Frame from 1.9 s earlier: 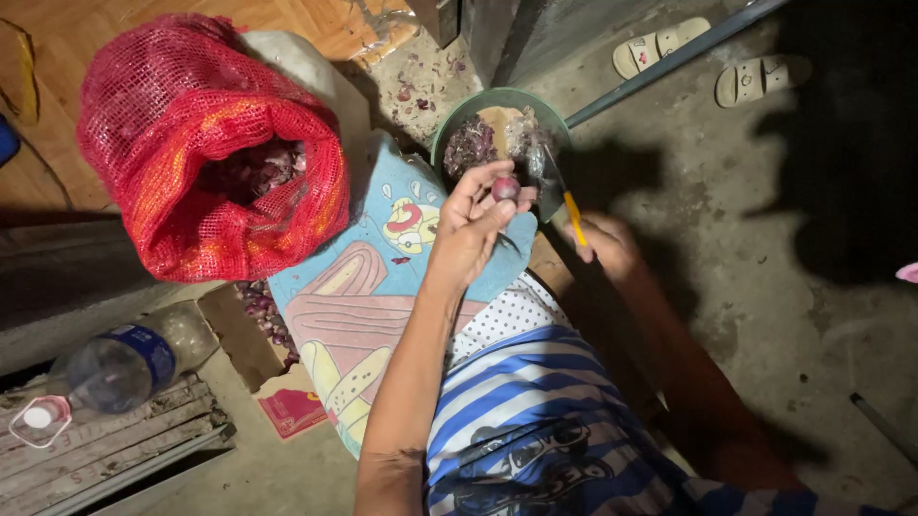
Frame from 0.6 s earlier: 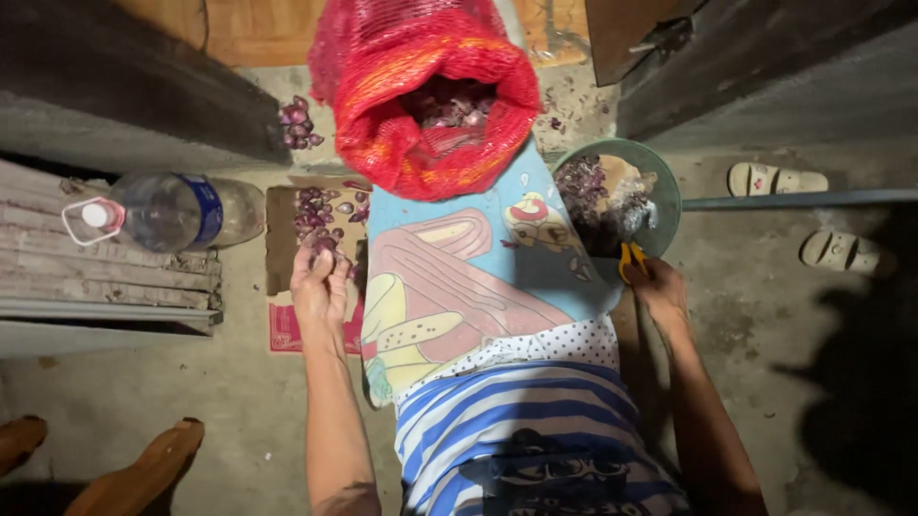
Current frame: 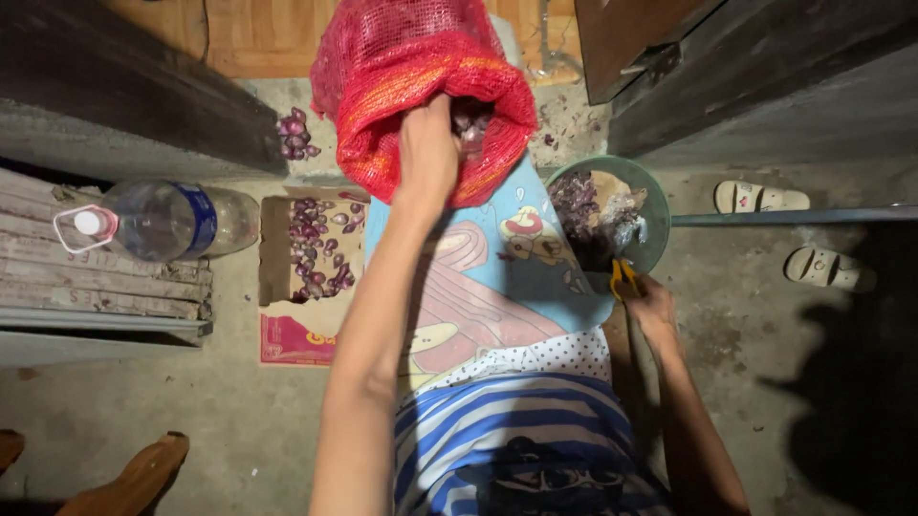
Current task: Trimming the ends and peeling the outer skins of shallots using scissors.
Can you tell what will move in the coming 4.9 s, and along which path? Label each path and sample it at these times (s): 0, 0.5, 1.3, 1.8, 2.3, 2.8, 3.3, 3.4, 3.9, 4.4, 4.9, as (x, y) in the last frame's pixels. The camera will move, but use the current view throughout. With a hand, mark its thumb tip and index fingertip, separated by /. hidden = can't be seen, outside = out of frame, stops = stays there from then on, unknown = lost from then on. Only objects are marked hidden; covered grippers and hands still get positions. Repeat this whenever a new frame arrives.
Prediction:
yellow-handled scissors: (620, 269) (629, 264) (652, 279) (646, 272) (651, 283) (670, 291) (664, 294) (665, 294) (641, 282) stops
small purple shallot: hidden hidden (595, 190) (635, 225) (644, 239) (643, 246) (623, 225) (631, 218) (626, 220) (637, 229) (636, 232)
left hand: (442, 119)/(450, 101) (421, 116)/(424, 93) (582, 175)/(595, 179) (633, 229)/(640, 208) (644, 253)/(649, 229) (639, 250)/(649, 235) (633, 229)/(634, 217) (623, 209)/(633, 209) (614, 211)/(622, 211) (627, 221)/(634, 209) (628, 238)/(633, 218)
right hand: (621, 286)/(627, 279) (628, 289)/(628, 282) (653, 311)/(665, 306) (639, 312)/(660, 306) (641, 315)/(638, 314) (661, 315)/(644, 331) (656, 319)/(647, 316) (657, 320)/(654, 319) (633, 317)/(647, 321) (635, 314)/(625, 328) (632, 319)/(637, 319)

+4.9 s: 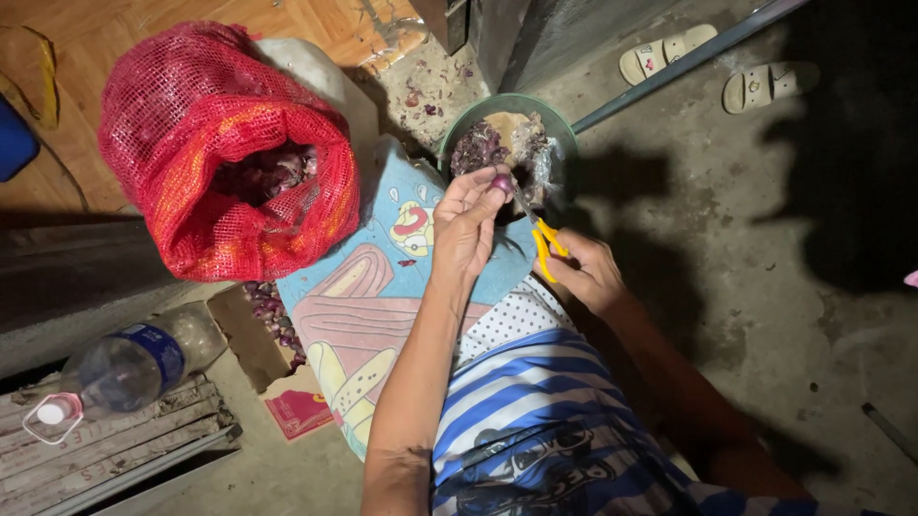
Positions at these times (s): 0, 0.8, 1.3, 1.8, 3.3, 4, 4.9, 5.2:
yellow-handled scissors: (538, 226) (540, 224) (541, 228) (564, 212) (537, 212) (525, 210) (529, 211) (509, 244)
small purple shallot: hidden hidden hidden hidden hidden hidden (286, 191) (383, 196)
left hand: (498, 194)/(492, 173) (503, 195)/(502, 173) (497, 192)/(494, 172) (492, 198)/(498, 175) (297, 145)/(277, 122) (293, 157)/(286, 152) (305, 204)/(272, 176) (392, 211)/(379, 173)
right hand: (547, 262)/(554, 259) (545, 260)/(553, 255) (551, 257)/(544, 256) (567, 241)/(563, 252) (545, 235)/(549, 240) (531, 250)/(538, 244) (537, 236)/(544, 235) (522, 269)/(525, 258)

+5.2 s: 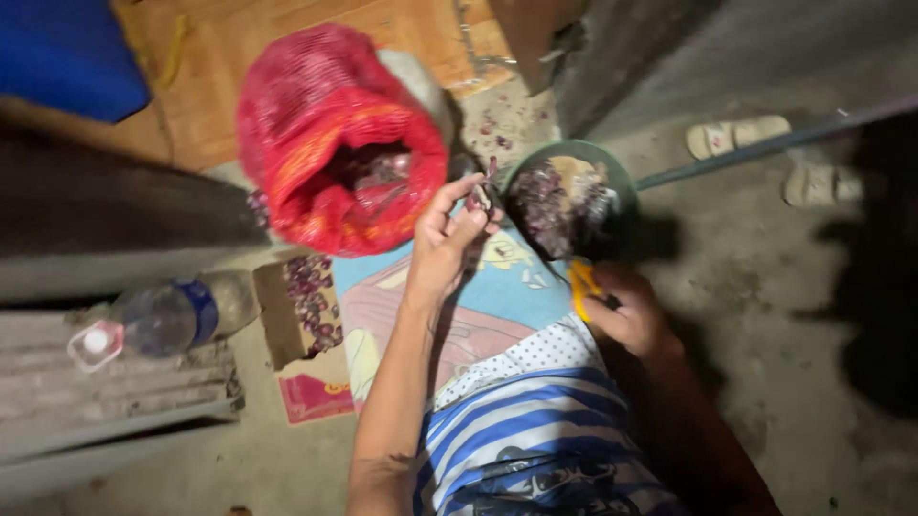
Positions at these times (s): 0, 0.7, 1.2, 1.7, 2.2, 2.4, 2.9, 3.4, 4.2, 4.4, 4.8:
yellow-handled scissors: (577, 272) (578, 265) (602, 265) (625, 267) (606, 275) (606, 273) (609, 273) (607, 276) (607, 272) (606, 273) (612, 242)
small purple shallot: (479, 201) (547, 226) (580, 234) (583, 230) (578, 229) (577, 233) (581, 234) (578, 234) (581, 239) (580, 238) (551, 237)
left hand: (484, 216)/(480, 180) (552, 242)/(540, 219) (581, 248)/(578, 227) (582, 232)/(591, 213) (571, 233)/(578, 210) (574, 244)/(578, 218) (588, 252)/(582, 201) (586, 248)/(581, 208) (574, 233)/(584, 224) (569, 232)/(583, 224) (538, 229)/(552, 227)
right hand: (584, 299)/(589, 289) (587, 308)/(607, 304) (603, 301)/(603, 299) (624, 292)/(617, 309) (606, 313)/(622, 296) (603, 311)/(624, 306) (607, 311)/(625, 307) (608, 309)/(608, 309) (608, 306)/(628, 311) (609, 303)/(608, 303) (612, 260)/(617, 263)

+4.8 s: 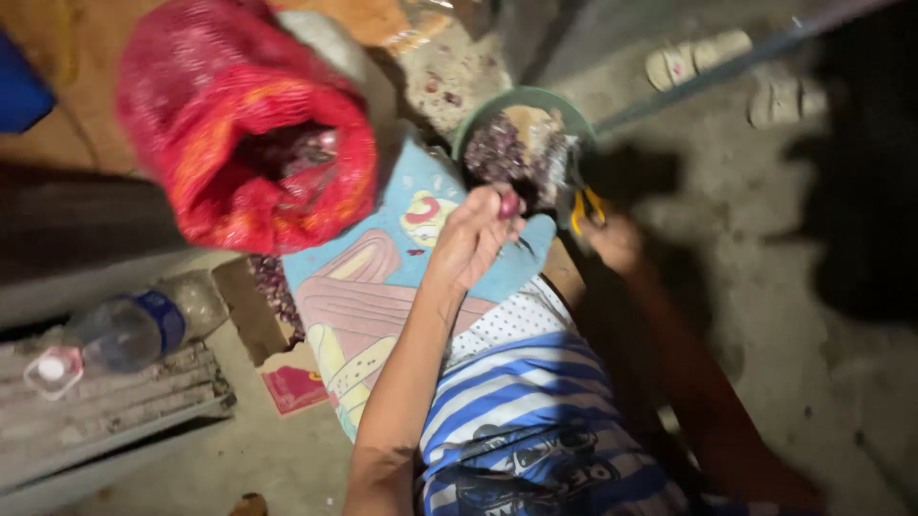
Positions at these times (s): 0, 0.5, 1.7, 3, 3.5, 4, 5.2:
yellow-handled scissors: (581, 195) (578, 216) (574, 203) (522, 215) (567, 215) (542, 224) (562, 232)
small purple shallot: (508, 205) (259, 323) hidden hidden hidden hidden hidden
small pinkish-purple shallot: (327, 140) (327, 140) (328, 159) (481, 191) (508, 187) (498, 196) (514, 194)
left hand: (493, 199)/(508, 194) (245, 328)/(250, 322) (346, 159)/(314, 146) (477, 192)/(481, 166) (511, 196)/(508, 167) (511, 214)/(491, 180) (522, 213)/(490, 168)
right hand: (583, 214)/(589, 215) (580, 235)/(599, 217) (581, 221)/(597, 214) (526, 259)/(534, 219) (569, 248)/(564, 255) (554, 265)/(564, 234) (570, 263)/(579, 263)

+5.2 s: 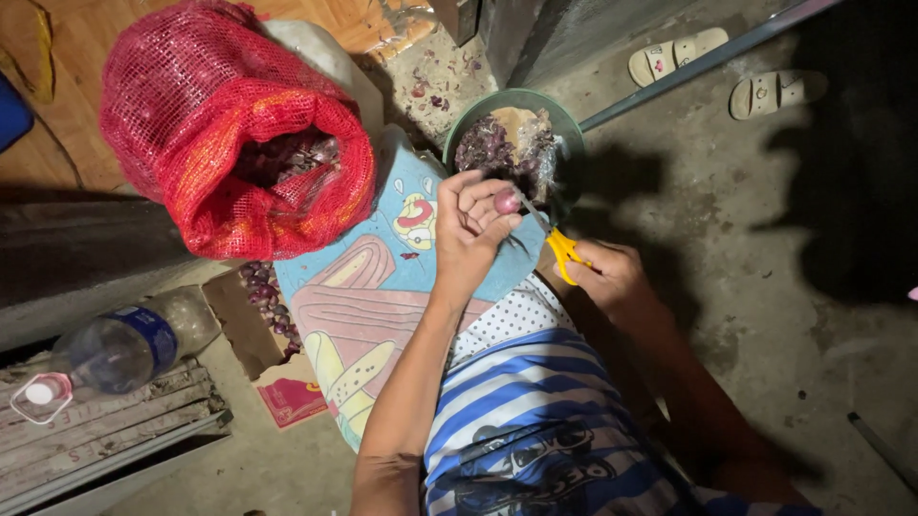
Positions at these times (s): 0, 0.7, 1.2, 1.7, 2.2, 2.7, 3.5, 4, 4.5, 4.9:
yellow-handled scissors: (554, 236) (557, 202) (552, 206) (556, 204) (533, 227) (556, 237) (563, 227) (565, 225) (588, 216) (573, 230)
small pinkish-purple shallot: (506, 201) (250, 328) hidden hidden hidden hidden hidden hidden hidden hidden
small purple shallot: hidden hidden hidden hidden (437, 181) (494, 195) (521, 192) (526, 190) stops
left hand: (514, 219)/(481, 175) (256, 324)/(242, 315) (314, 188)/(306, 158) (311, 172)/(304, 157) (434, 188)/(434, 162) (490, 169)/(484, 173) (509, 185)/(513, 173) (529, 202)/(524, 178) (529, 209)/(516, 179) (532, 211)/(525, 186)
right hand: (563, 267)/(571, 267) (560, 226)/(576, 222) (559, 231)/(568, 223) (564, 227)/(572, 214) (550, 258)/(559, 243) (572, 277)/(589, 255) (574, 267)/(593, 257) (577, 258)/(579, 261) (595, 254)/(587, 245) (583, 269)/(605, 261)

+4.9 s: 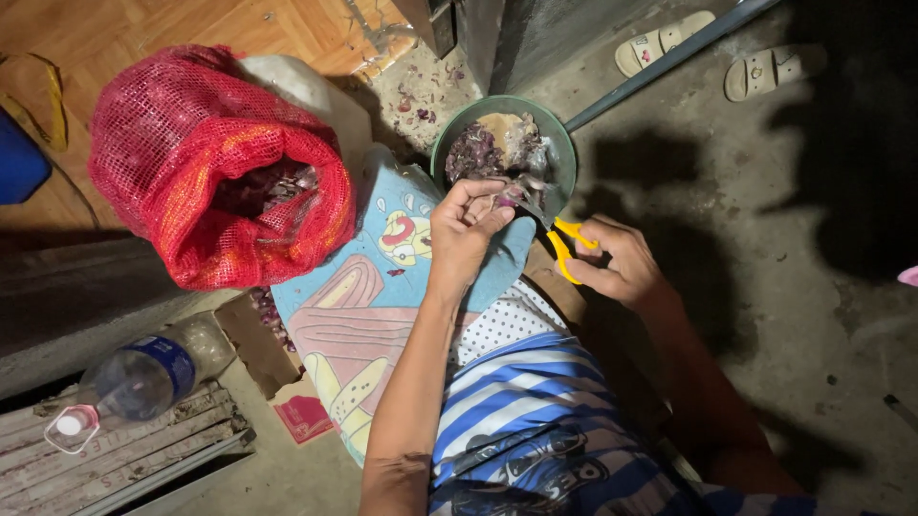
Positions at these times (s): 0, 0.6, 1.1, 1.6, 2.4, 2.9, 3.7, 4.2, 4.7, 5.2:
yellow-handled scissors: (552, 228) (559, 229) (556, 232) (571, 223) (567, 220) (545, 231) (545, 225) (552, 227) (548, 227) (561, 190)
left hand: (510, 212)/(501, 189) (509, 206)/(505, 182) (503, 204)/(501, 189) (500, 205)/(487, 177) (499, 205)/(488, 184) (481, 187)/(492, 184) (508, 213)/(503, 187) (521, 215)/(496, 180) (520, 205)/(499, 173) (483, 197)/(485, 170)
right hand: (566, 267)/(587, 256) (575, 262)/(575, 264) (567, 269)/(594, 264) (580, 254)/(580, 268) (573, 252)/(585, 254) (562, 266)/(587, 259) (562, 261)/(584, 252) (562, 266)/(568, 258) (560, 254)/(570, 275) (565, 217)/(573, 210)

